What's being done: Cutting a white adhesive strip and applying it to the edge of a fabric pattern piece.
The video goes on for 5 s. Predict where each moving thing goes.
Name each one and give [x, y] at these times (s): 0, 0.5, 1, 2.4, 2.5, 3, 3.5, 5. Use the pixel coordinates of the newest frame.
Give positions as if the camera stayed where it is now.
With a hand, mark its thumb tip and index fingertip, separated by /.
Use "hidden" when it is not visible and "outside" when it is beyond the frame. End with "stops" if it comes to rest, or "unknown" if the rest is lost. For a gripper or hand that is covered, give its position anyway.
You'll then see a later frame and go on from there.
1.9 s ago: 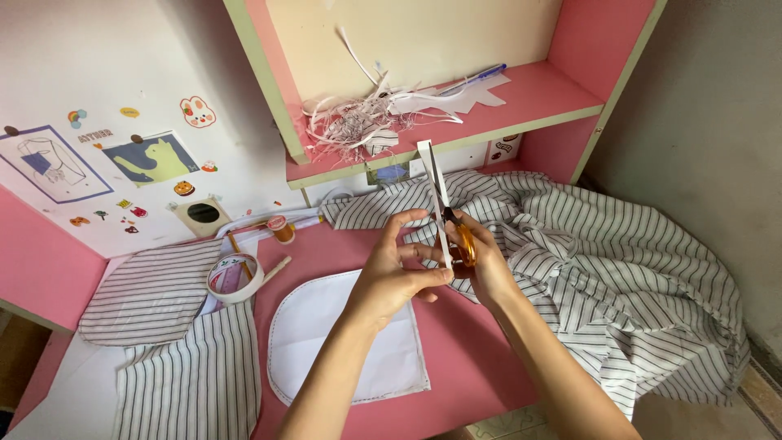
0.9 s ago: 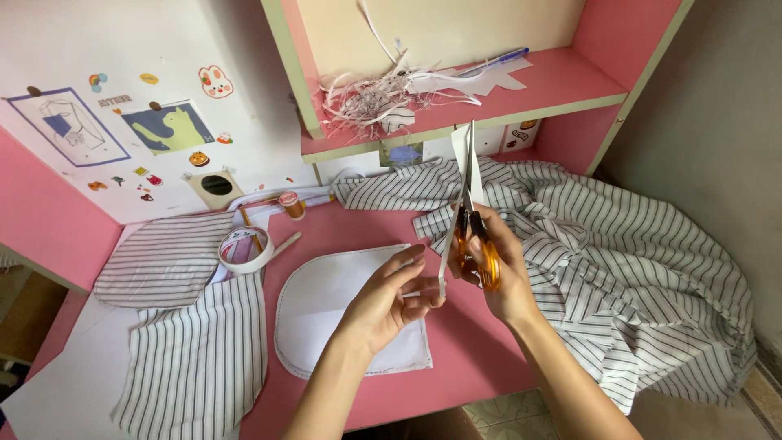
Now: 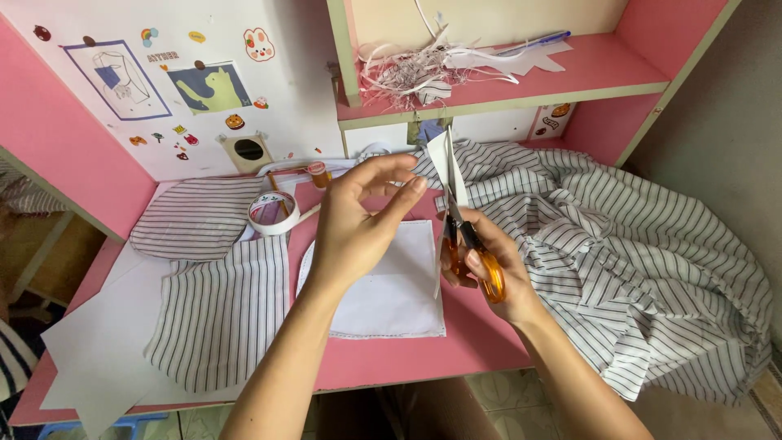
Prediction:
orange-handled scissors: [462, 232] [457, 246] [453, 250] [443, 251] [442, 250] [445, 245] [449, 253] [444, 256]
long white adhesive strip: [444, 210] [437, 206] [435, 210] [425, 211] [424, 212] [430, 209] [430, 214] [231, 62]
left hand: [422, 184]/[413, 160] [431, 198]/[432, 197] [427, 194]/[431, 197] [416, 196]/[420, 197] [418, 195]/[419, 196] [423, 191]/[427, 191] [423, 196]/[427, 198] [347, 134]/[288, 37]
right hand: [471, 253]/[442, 216] [462, 274]/[434, 232] [455, 275]/[436, 231] [442, 273]/[434, 234] [442, 272]/[434, 232] [443, 262]/[441, 224] [440, 267]/[441, 221] [453, 288]/[444, 244]

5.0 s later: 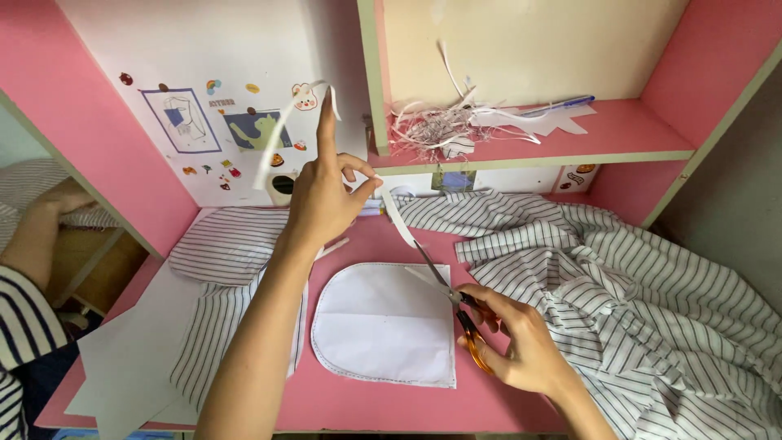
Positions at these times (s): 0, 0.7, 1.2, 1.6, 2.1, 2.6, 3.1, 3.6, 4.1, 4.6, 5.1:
orange-handled scissors: [458, 306] [533, 303] stops
long white adhesive strip: [281, 120] [270, 142] [341, 233] [362, 241] [365, 249] [355, 325] [350, 366] [345, 368] stops
short white adhesive strip: [396, 216] [380, 206] stops
left hand: [375, 183]/[331, 102] [355, 159]/[306, 110] [310, 210]/[318, 219] [326, 225]/[335, 235] [330, 238]/[345, 243] [328, 308]/[320, 308] [314, 354]/[307, 352] [308, 359]/[303, 356] [306, 362]/[302, 362] stops
right hand: [465, 339]/[458, 294] [530, 317]/[528, 287] [465, 297]/[465, 252] [408, 309]/[408, 279] [400, 307]/[402, 297] [412, 356]/[417, 363] [406, 385]/[414, 391] [399, 382]/[411, 384] [403, 382]/[412, 384] [399, 384]/[417, 379] [405, 390]/[419, 381]

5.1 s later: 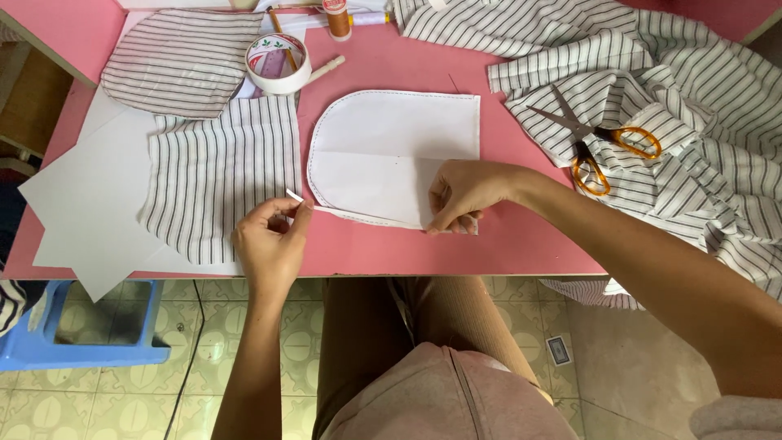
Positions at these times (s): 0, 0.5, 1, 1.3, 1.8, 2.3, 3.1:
long white adhesive strip: [358, 216] [362, 216] [359, 216] [358, 212] [376, 217] [381, 219] [371, 220]
white rounded fabric pattern piece: [396, 160] [397, 158] [398, 156] [402, 156] [424, 162] stops
left hand: [308, 208]/[302, 208] [308, 208]/[301, 207] [308, 209]/[305, 209] [309, 204]/[304, 204] [338, 204]/[333, 208] [337, 203]/[331, 211] [329, 208]/[323, 222]
right hand: [431, 237]/[446, 228] [431, 230]/[444, 222] [421, 231]/[447, 222] [425, 236]/[454, 225] [424, 231]/[415, 217] [418, 278]/[411, 221] [415, 287]/[402, 222]

